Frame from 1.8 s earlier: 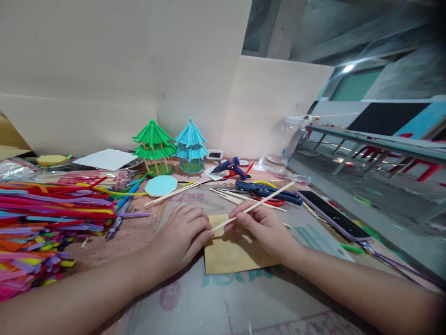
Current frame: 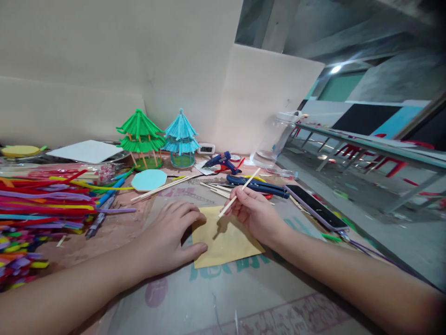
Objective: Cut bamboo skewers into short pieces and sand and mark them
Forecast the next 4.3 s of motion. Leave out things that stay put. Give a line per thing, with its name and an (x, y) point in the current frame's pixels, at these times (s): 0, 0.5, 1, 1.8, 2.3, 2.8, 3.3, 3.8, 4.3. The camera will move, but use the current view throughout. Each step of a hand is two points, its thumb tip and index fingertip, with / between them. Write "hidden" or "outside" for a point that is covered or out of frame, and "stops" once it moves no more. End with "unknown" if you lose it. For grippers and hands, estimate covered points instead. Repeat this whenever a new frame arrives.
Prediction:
long bamboo skewer: (240, 192) (240, 193) (234, 213) (229, 192) (230, 196) (229, 198) (235, 189) (231, 199) (233, 202)
left hand: (203, 245)/(204, 226) (205, 241)/(205, 226) (202, 249)/(207, 223) (202, 251)/(207, 223) (202, 252)/(206, 223) (200, 251)/(207, 223) (203, 251)/(206, 224) (204, 231)/(206, 231) (201, 229)/(202, 236)
right hand: (235, 187)/(232, 199) (226, 198)/(228, 206) (215, 235)/(216, 244) (218, 216)/(217, 224) (219, 218)/(218, 226) (218, 217)/(215, 226) (224, 194)/(224, 203) (221, 206)/(219, 209) (218, 208)/(220, 213)

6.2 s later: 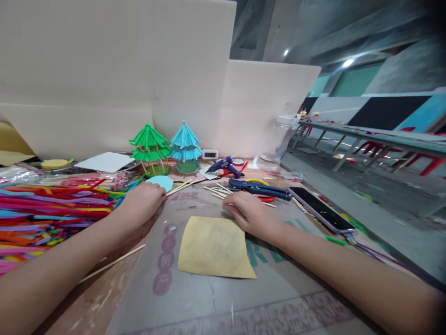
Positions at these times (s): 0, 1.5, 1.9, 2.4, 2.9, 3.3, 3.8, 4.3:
long bamboo skewer: (171, 192) (241, 191) (234, 193) (235, 204) stops
yellow sandpaper sheet: (216, 247) (216, 233) stops
left hand: (167, 199)/(161, 206) (204, 247)/(209, 229) (205, 249)/(211, 228) (206, 238)/(209, 233) (205, 233)/(206, 235) (203, 233)/(204, 237) (200, 235)/(204, 238) (204, 237)/(205, 239)
right hand: (229, 207)/(224, 207) (227, 198)/(227, 203) (219, 221)/(221, 225) (216, 219)/(220, 223) (216, 216)/(222, 219) (214, 218)/(221, 221) stops

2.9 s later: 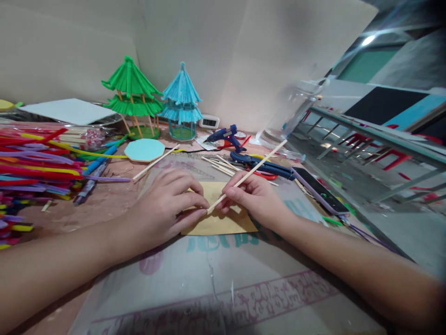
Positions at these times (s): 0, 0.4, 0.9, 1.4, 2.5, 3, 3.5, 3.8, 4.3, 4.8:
long bamboo skewer: (247, 176) (246, 178) (245, 181) (246, 178) (256, 177) (251, 170) (262, 160) (241, 189) (242, 196) (240, 175)
left hand: (206, 209)/(206, 210) (203, 209)/(204, 212) (200, 210)/(204, 214) (204, 212)/(206, 214) (202, 208)/(203, 215) (212, 248)/(210, 267) (202, 216)/(206, 192) (205, 227)/(209, 200) stops
right hand: (222, 190)/(227, 194) (220, 192)/(226, 196) (220, 196)/(224, 199) (221, 193)/(226, 197) (224, 194)/(226, 199) (240, 176)/(237, 184) (231, 184)/(232, 195) (218, 212)/(216, 219) (217, 209)/(214, 216) (216, 205)/(213, 213)

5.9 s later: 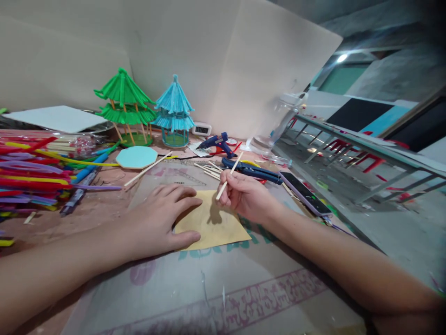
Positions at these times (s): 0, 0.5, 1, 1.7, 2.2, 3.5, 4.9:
long bamboo skewer: (229, 176) (228, 176) (230, 179) (233, 183) (228, 202) (239, 165) (231, 180)
left hand: (198, 235)/(201, 204) (199, 235)/(201, 203) (199, 235)/(201, 204) (199, 235)/(201, 203) (197, 234)/(201, 207) (197, 232)/(201, 203) (199, 210)/(197, 216)
right hand: (223, 174)/(223, 183) (223, 178)/(221, 186) (218, 190)/(217, 204) (213, 206)/(215, 217) (210, 220)/(208, 227) (230, 167)/(229, 172) (218, 187)/(215, 192)

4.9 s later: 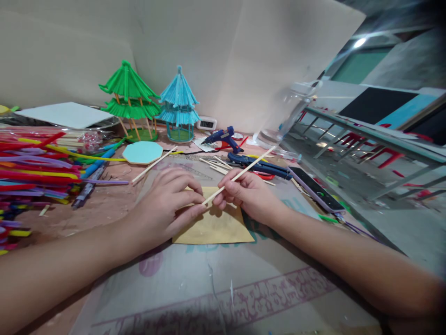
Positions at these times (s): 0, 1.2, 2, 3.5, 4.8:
long bamboo skewer: (155, 164) (157, 158) (253, 170) (255, 154) (248, 165)
left hand: (206, 206)/(204, 211) (158, 167)/(144, 181) (197, 214)/(201, 206) (201, 223)/(207, 206) (199, 221)/(200, 210)
right hand: (225, 181)/(222, 187) (263, 150)/(251, 158) (250, 158)/(243, 174) (227, 181)/(231, 181) (242, 190)/(245, 202)

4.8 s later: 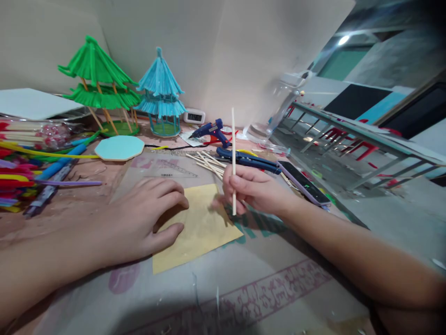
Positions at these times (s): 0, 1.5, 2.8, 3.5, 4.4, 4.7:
long bamboo skewer: (233, 161) (241, 188) (236, 163) (223, 177) (223, 184) (226, 181)
yellow sandpaper sheet: (194, 226) (189, 214) (186, 213) (180, 216) stops
left hand: (182, 224)/(185, 211) (187, 232)/(195, 208) (185, 225)/(192, 207) (188, 214)/(191, 214) (170, 198)/(172, 203) (182, 221)/(189, 216)
right hand: (227, 189)/(232, 201) (208, 225)/(210, 234) (212, 184)/(214, 192) (201, 194)/(205, 198) (202, 203)/(207, 205) (205, 196)/(207, 199)

